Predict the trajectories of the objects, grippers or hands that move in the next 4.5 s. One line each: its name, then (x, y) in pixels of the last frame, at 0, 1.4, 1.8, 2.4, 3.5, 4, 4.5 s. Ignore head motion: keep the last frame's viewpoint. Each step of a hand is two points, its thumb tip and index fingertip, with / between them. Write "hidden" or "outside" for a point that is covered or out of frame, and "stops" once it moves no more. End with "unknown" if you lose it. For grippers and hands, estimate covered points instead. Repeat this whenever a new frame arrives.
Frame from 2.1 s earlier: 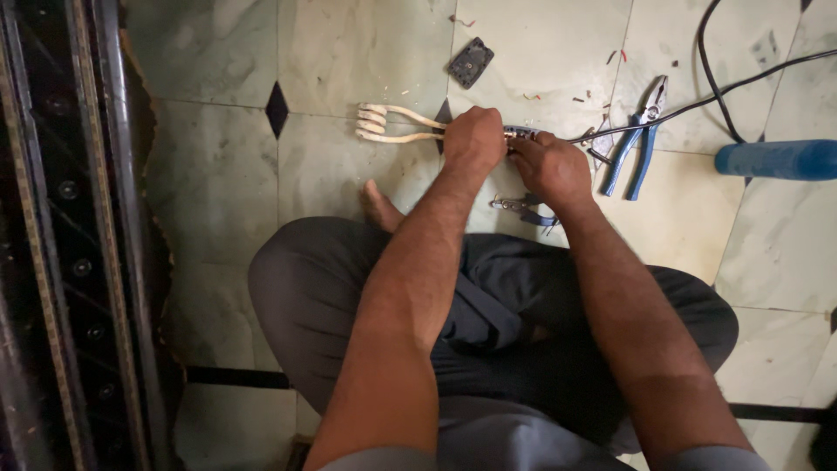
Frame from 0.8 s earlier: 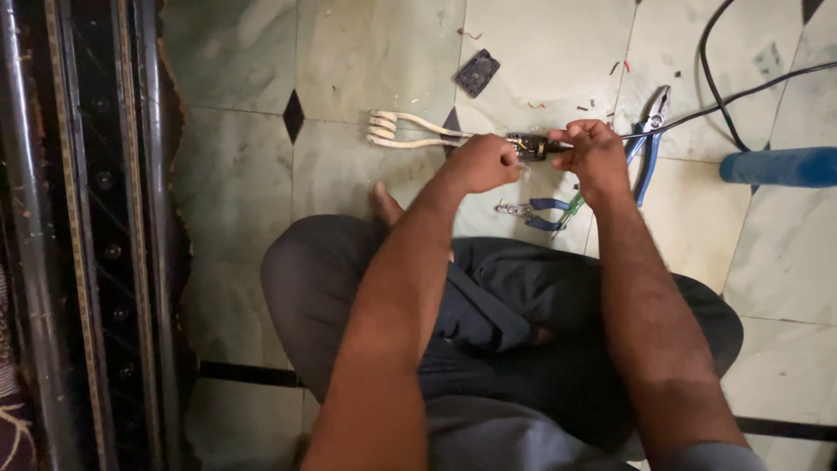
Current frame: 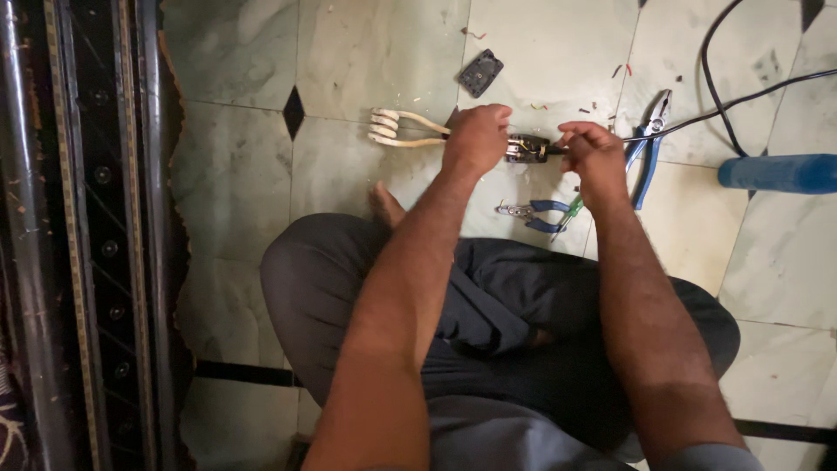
left hand: (503, 128)/(510, 110) (515, 142)/(522, 142) (518, 147)/(521, 146) (500, 145)/(503, 145) (501, 152)/(501, 153) (516, 138)/(525, 132) (503, 140)/(506, 140)
right hand: (569, 136)/(562, 128) (539, 148)/(537, 142) (536, 152)/(537, 148) (596, 124)/(598, 122) (569, 132)/(568, 128) (536, 140)/(533, 138) (529, 144)/(530, 136)

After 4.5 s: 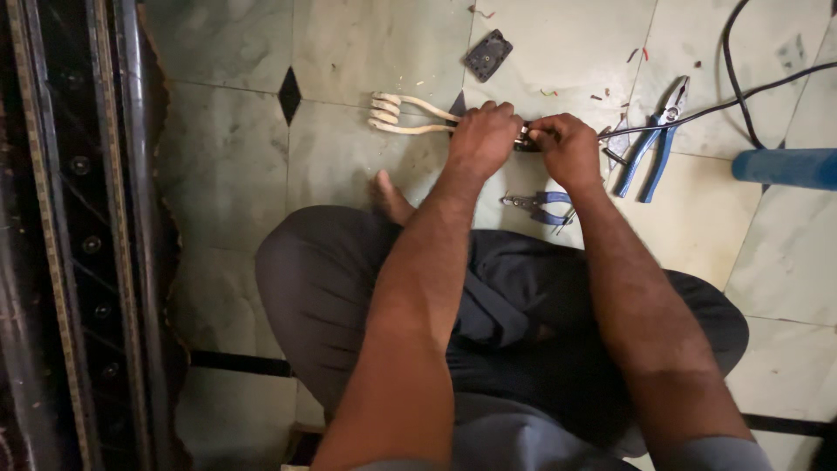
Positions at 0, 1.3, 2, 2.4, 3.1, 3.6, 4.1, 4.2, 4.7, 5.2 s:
left hand: (506, 130)/(509, 130) (516, 123)/(513, 122) (521, 123)/(509, 121) (517, 123)/(501, 114) (505, 119)/(497, 112) (507, 115)/(500, 111) stops

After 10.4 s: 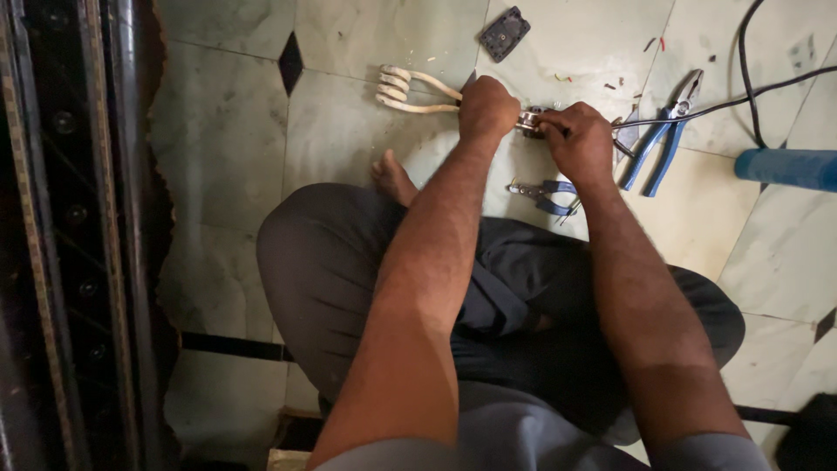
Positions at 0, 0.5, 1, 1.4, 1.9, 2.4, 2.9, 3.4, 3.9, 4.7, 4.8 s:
green-handled screwdriver: (577, 201) (577, 201) (577, 201) (577, 201) (577, 201) (577, 201) (577, 201) (577, 201) (594, 186) (519, 115) (523, 117)
left hand: (507, 100)/(501, 102) (508, 102)/(504, 104) (508, 103)/(502, 103) (510, 101)/(502, 100) (512, 103)/(503, 97) (503, 96)/(504, 96) (527, 125)/(521, 124) (517, 133)/(520, 122) (516, 128)/(519, 119) stops
right hand: (543, 128)/(542, 114) (541, 128)/(540, 114) (540, 127)/(540, 114) (539, 124)/(545, 114) (538, 125)/(545, 118) (537, 126)/(544, 121) (536, 126)/(543, 119) (604, 110)/(614, 117) (609, 165)/(615, 174) (573, 117)/(573, 103) (576, 117)/(575, 102)

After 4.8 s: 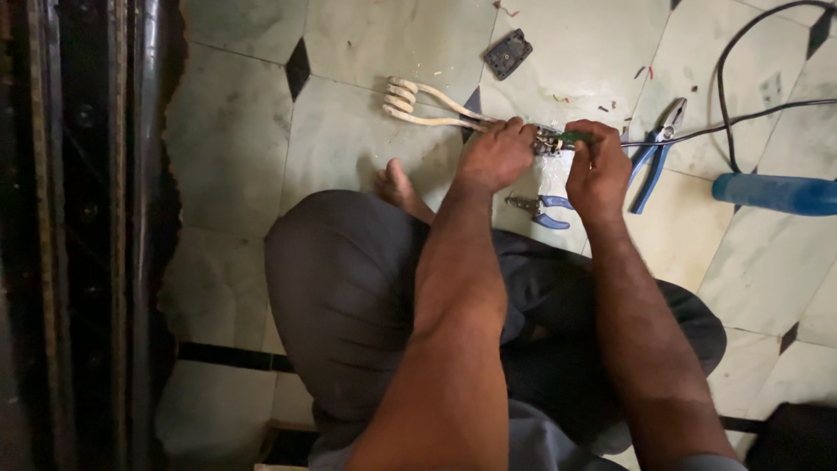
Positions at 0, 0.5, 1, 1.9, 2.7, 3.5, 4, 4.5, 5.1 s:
green-handled screwdriver: (566, 137) (565, 137) (563, 138) (566, 129) (557, 125) (557, 124) (556, 129) (526, 130) hidden
left hand: (518, 148)/(523, 132) (517, 147)/(521, 133) (515, 150)/(516, 145) (515, 153)/(517, 147) (525, 143)/(524, 133) (516, 148)/(514, 146) (512, 147)/(514, 143) (535, 137)/(537, 127) (537, 139)/(536, 134)
right hand: (581, 138)/(582, 125) (578, 141)/(572, 128) (576, 142)/(568, 130) (564, 127)/(585, 92) (564, 117)/(570, 93) (568, 114)/(581, 87) (550, 121)/(566, 101) (566, 133)/(572, 129) (564, 148)/(575, 151)

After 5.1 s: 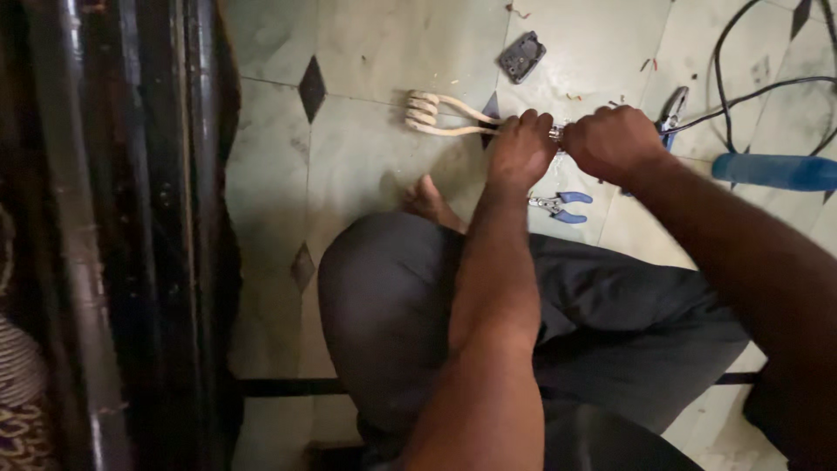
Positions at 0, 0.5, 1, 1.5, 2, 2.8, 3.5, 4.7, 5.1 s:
green-handled screwdriver: hidden hidden hidden hidden hidden hidden (586, 138) (561, 142) (574, 138)
left hand: (546, 137)/(543, 131) (553, 136)/(542, 126) (538, 148)/(534, 149) (545, 137)/(539, 128) (536, 151)/(530, 151) (533, 151)/(527, 149) (534, 142)/(545, 119) (534, 159)/(541, 127) (534, 155)/(542, 125)
right hand: (580, 145)/(589, 146) (575, 144)/(590, 141) (574, 139)/(585, 127) (579, 145)/(573, 134) (567, 140)/(588, 142) (567, 142)/(576, 142) (570, 154)/(575, 145) (554, 149)/(558, 137) (563, 146)/(570, 140)

